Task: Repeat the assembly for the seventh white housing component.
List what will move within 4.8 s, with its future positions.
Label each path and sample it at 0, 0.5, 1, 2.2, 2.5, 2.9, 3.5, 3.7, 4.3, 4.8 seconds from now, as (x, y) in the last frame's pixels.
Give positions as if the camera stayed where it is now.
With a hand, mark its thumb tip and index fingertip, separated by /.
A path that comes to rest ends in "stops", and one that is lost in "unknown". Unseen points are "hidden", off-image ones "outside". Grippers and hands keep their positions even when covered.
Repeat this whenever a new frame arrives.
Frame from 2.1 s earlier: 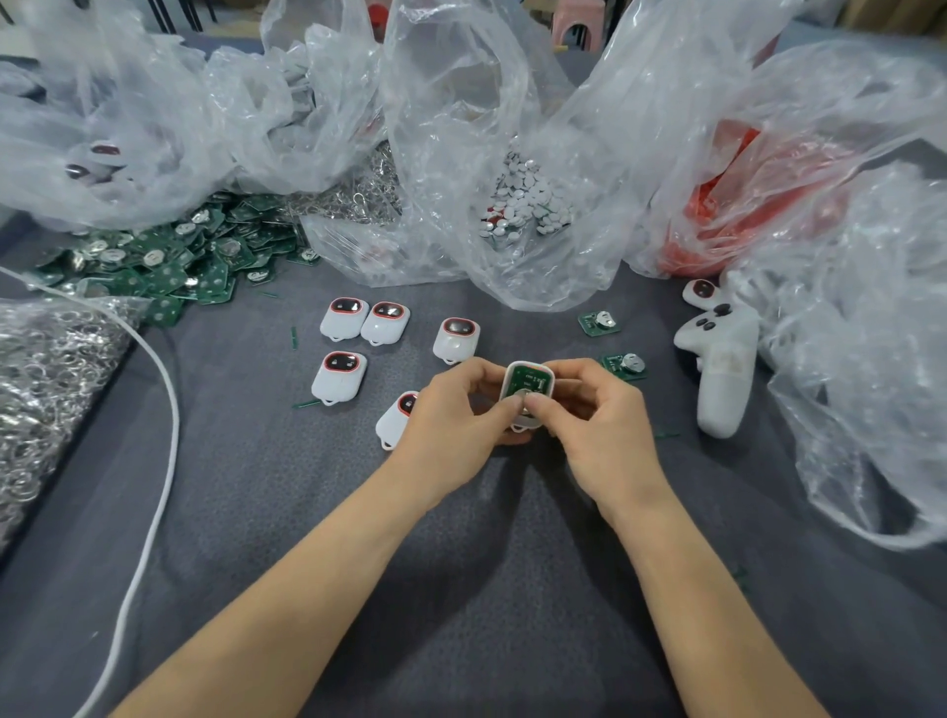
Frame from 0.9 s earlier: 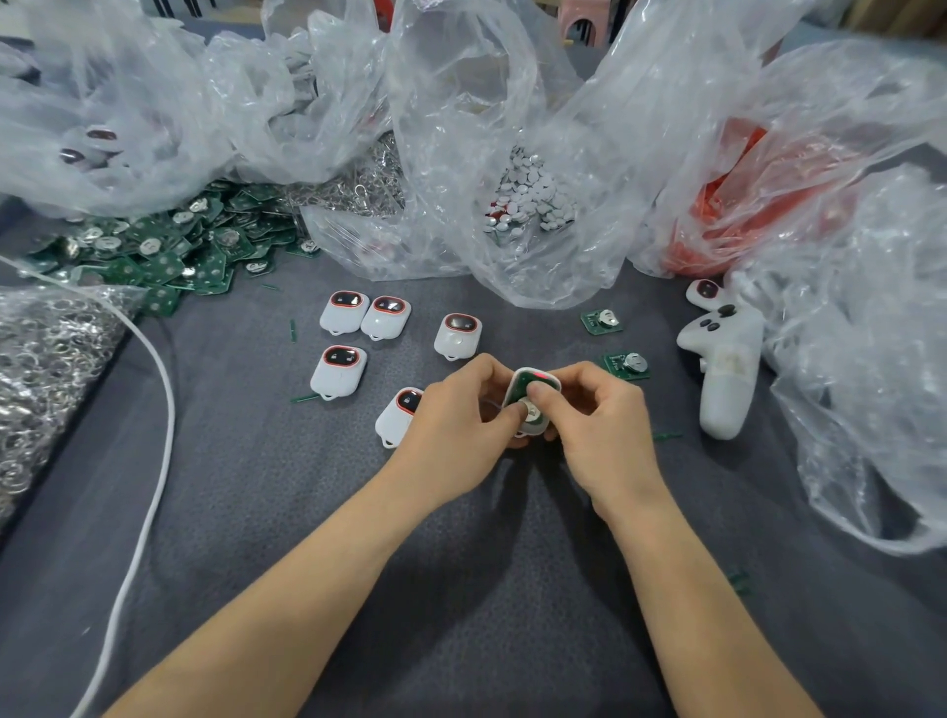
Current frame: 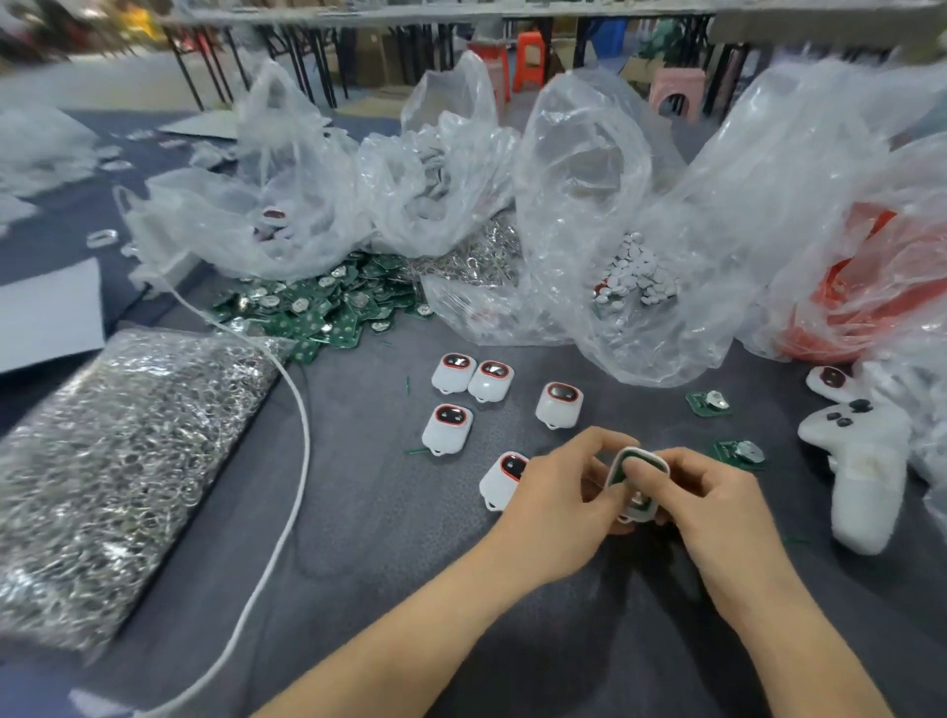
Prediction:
white key fob housing with circuit board and red-ringed buttons: (636, 483) (601, 420) (607, 411) (611, 414) (609, 419) (608, 417) (599, 419) (601, 416) (632, 482) (651, 545)
white plastic shell piece: hidden hidden hidden (380, 171) (448, 258) (418, 186) hidden hidden hidden hidden
plain white back cover: hidden hidden hidden hidden hidden hidden hidden hidden (604, 436) (632, 527)
left hand: (621, 484)/(640, 446) (392, 225)/(398, 212) (434, 203)/(434, 190) (411, 175)/(390, 150) (437, 246)/(422, 230) (426, 177)/(421, 172) (428, 193)/(433, 196) (425, 164)/(429, 172) (590, 437)/(619, 398) (612, 513)/(616, 493)
right hand: (623, 463)/(618, 465) (599, 412)/(585, 409) (597, 400)/(600, 388) (602, 395)/(610, 389) (601, 402)/(606, 405) (597, 402)/(602, 401) (572, 414)/(586, 406) (578, 405)/(592, 391) (628, 449)/(619, 440) (653, 499)/(649, 499)

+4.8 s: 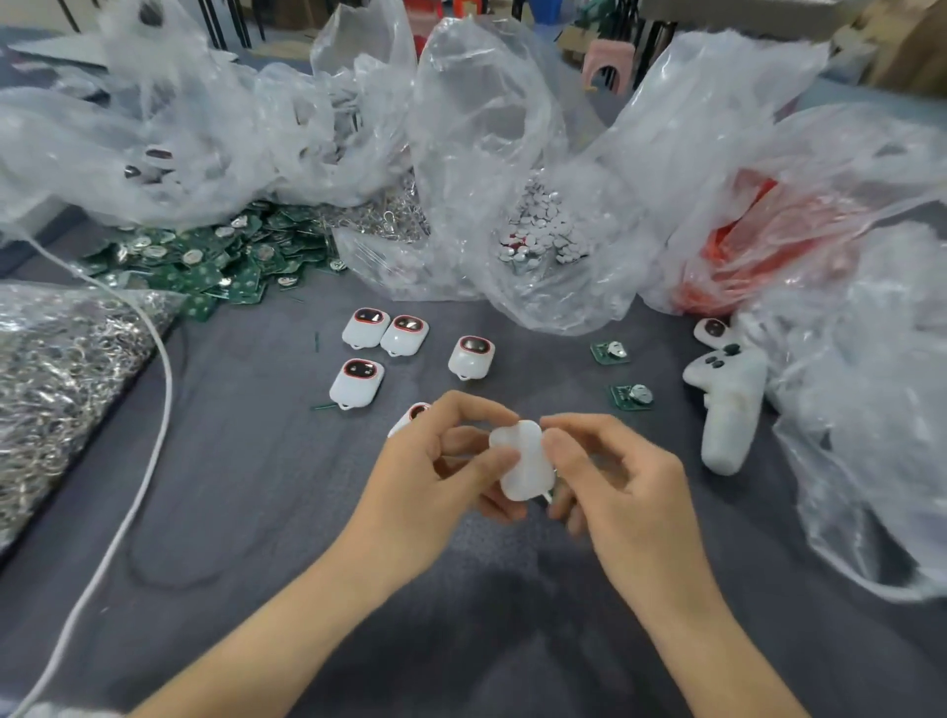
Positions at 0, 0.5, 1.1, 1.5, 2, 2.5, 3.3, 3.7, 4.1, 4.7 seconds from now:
white key fob housing with circuit board and red-ringed buttons: (539, 474) (560, 479) (560, 481) (561, 482) (560, 487) (565, 492) (563, 498) (566, 495) (564, 490) (542, 439)
plain white back cover: (522, 459) (631, 463) (630, 516) (635, 477) (567, 483) (569, 488) (566, 493) (569, 491) (568, 486) (544, 434)
left hand: (506, 448)/(509, 429) (582, 507)/(552, 450) (556, 508)/(540, 402) (560, 511)/(540, 398) (550, 509)/(537, 397) (555, 509)/(551, 411) (560, 512)/(564, 467) (561, 503)/(558, 468) (563, 503)/(555, 466) (528, 418)/(544, 418)
right hand: (541, 431)/(538, 432) (635, 451)/(626, 441) (629, 500)/(634, 497) (624, 509)/(621, 453) (552, 508)/(540, 454) (561, 510)/(560, 472) (561, 516)/(551, 475) (559, 509)/(542, 462) (568, 518)/(568, 473) (528, 454)/(542, 450)

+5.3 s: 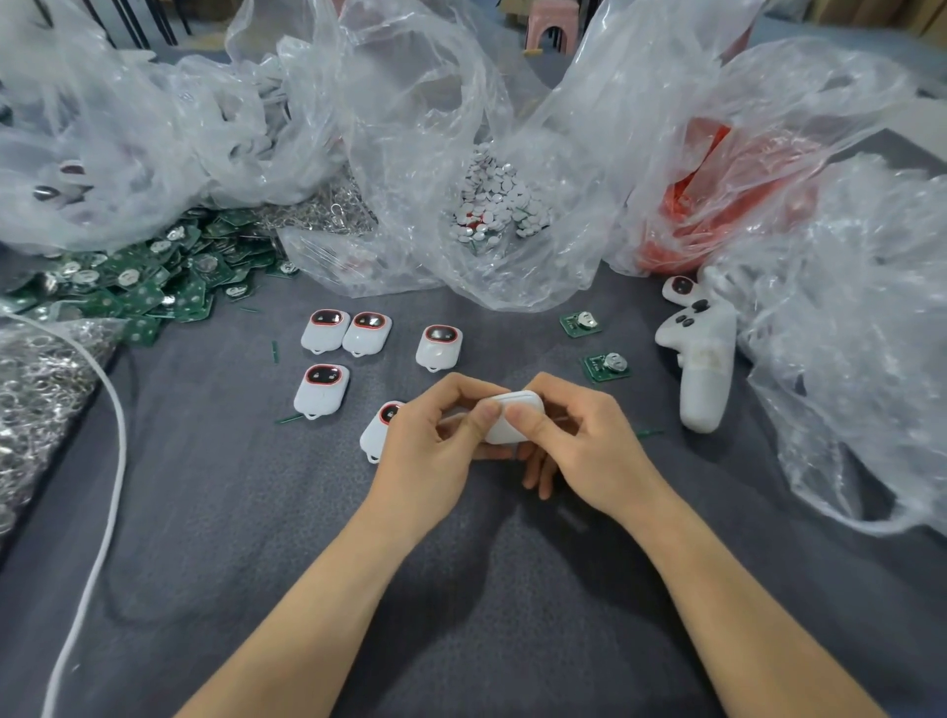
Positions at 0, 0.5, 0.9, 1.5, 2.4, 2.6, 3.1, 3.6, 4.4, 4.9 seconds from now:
white key fob housing with circuit board and red-ringed buttons: (507, 419) (507, 407) (510, 407) (508, 399) (508, 415) (509, 424) (502, 439) (500, 436) (516, 430) (507, 432)
left hand: (495, 401)/(509, 403) (491, 401)/(500, 398) (500, 408)/(491, 412) (502, 407)/(493, 375) (509, 426)/(508, 404) (503, 414)/(507, 413) (496, 423)/(496, 429) (489, 417)/(494, 426) (504, 417)/(507, 418) (486, 402)/(484, 426)
right hand: (508, 401)/(512, 422) (514, 390)/(504, 389) (516, 390)/(505, 393) (521, 395)/(508, 357) (514, 404)/(506, 386) (513, 411)/(502, 400) (505, 422)/(495, 417) (502, 422)/(493, 402) (532, 406)/(514, 410) (514, 409)/(490, 393)

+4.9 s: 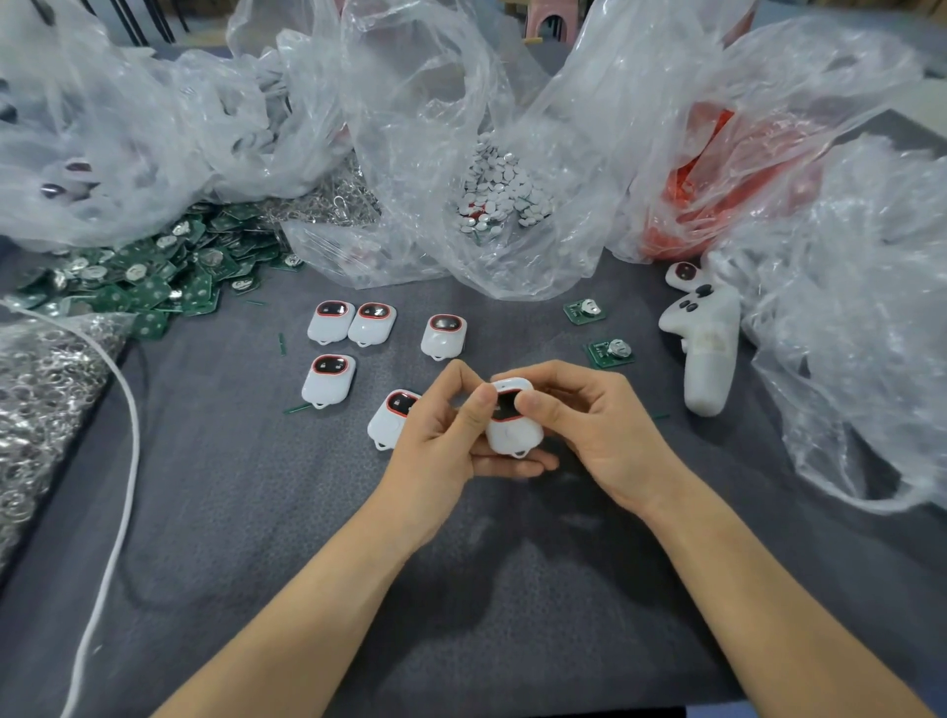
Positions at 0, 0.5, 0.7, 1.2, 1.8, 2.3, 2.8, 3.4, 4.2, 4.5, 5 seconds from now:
left hand: (491, 387)/(489, 411) (497, 396)/(502, 403) (500, 398)/(503, 405) (510, 419)/(512, 398) (512, 418)/(512, 399) (527, 422)/(510, 398) (517, 422)/(508, 399) (523, 419)/(507, 400) (526, 415)/(509, 400) (522, 417)/(509, 400) (508, 430)/(505, 404)
right hand: (518, 393)/(495, 378) (512, 401)/(500, 381) (512, 401)/(499, 383) (518, 394)/(505, 379) (506, 402)/(504, 383) (504, 400)/(501, 377) (504, 400)/(501, 379) (514, 398)/(502, 379) (516, 398)/(502, 381) (510, 403)/(502, 380) (504, 407)/(499, 384)

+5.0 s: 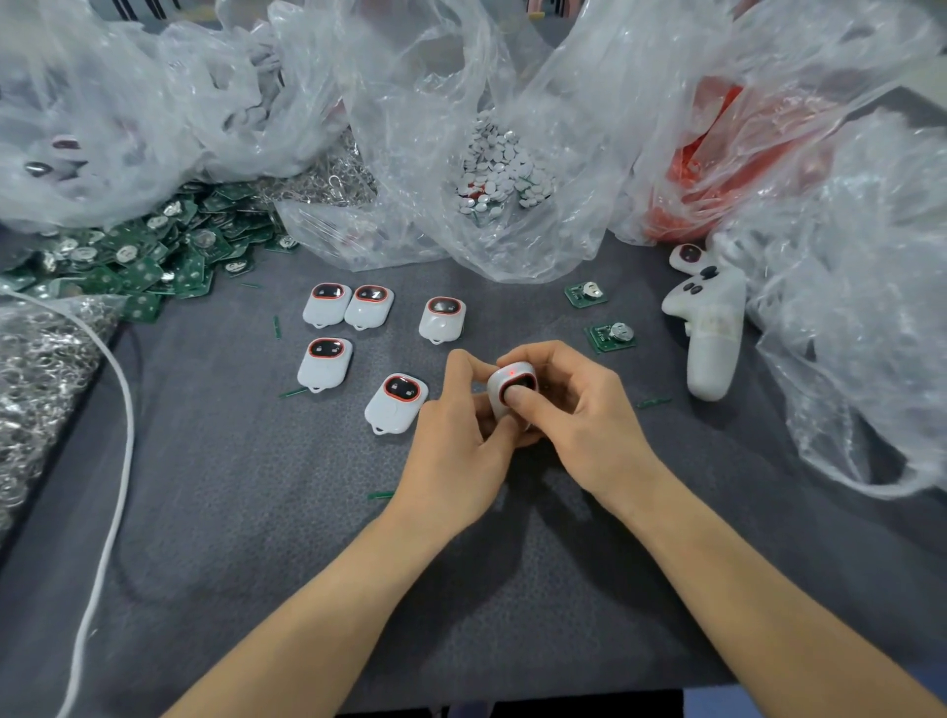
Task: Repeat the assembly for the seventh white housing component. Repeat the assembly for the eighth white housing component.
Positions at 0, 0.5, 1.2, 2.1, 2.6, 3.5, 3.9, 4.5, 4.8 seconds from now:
white key fob housing with circuit board and red-ringed buttons: (513, 394) (511, 393) (508, 392) (508, 395) (503, 401) (417, 349) stops
left hand: (507, 414)/(505, 387) (514, 412)/(507, 386) (514, 406)/(502, 385) (508, 389)/(502, 382) (493, 388)/(492, 387) (394, 343)/(391, 307) (551, 312)/(575, 275) (544, 293)/(564, 294) (545, 300)/(569, 302)
right hand: (504, 391)/(499, 367) (504, 389)/(498, 365) (505, 389)/(490, 361) (517, 381)/(494, 358) (510, 386)/(481, 361) (494, 329)/(492, 290) (739, 161)/(712, 166) (708, 151)/(689, 157) (750, 130)/(722, 136)

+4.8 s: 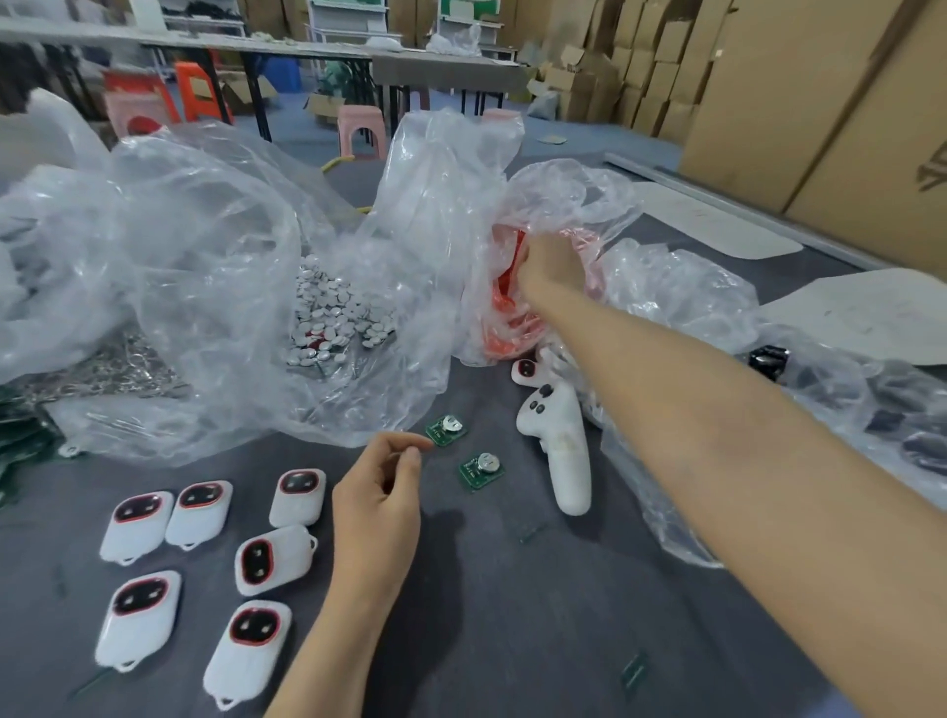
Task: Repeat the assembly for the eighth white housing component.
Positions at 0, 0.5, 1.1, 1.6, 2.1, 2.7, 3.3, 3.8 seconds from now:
small red oval ring: hidden (669, 257) hidden hidden (469, 437) (435, 465) (422, 510) (457, 502)
empty white housing with oval opening: hidden hidden hidden hidden (462, 442) (351, 511) (328, 525) (392, 583)
left hand: (410, 452)/(434, 454) (411, 456)/(437, 459) (400, 455)/(430, 457) (406, 456)/(435, 459) (395, 444)/(411, 419) (339, 488)/(347, 454) (312, 471)/(363, 459) (403, 514)/(408, 496)
right hand: (544, 264)/(524, 268) (652, 246)/(651, 239) (634, 330)/(638, 325) (646, 322)/(649, 321) (467, 433)/(451, 461) (424, 467)/(404, 461) (409, 527)/(407, 491) (417, 524)/(454, 503)

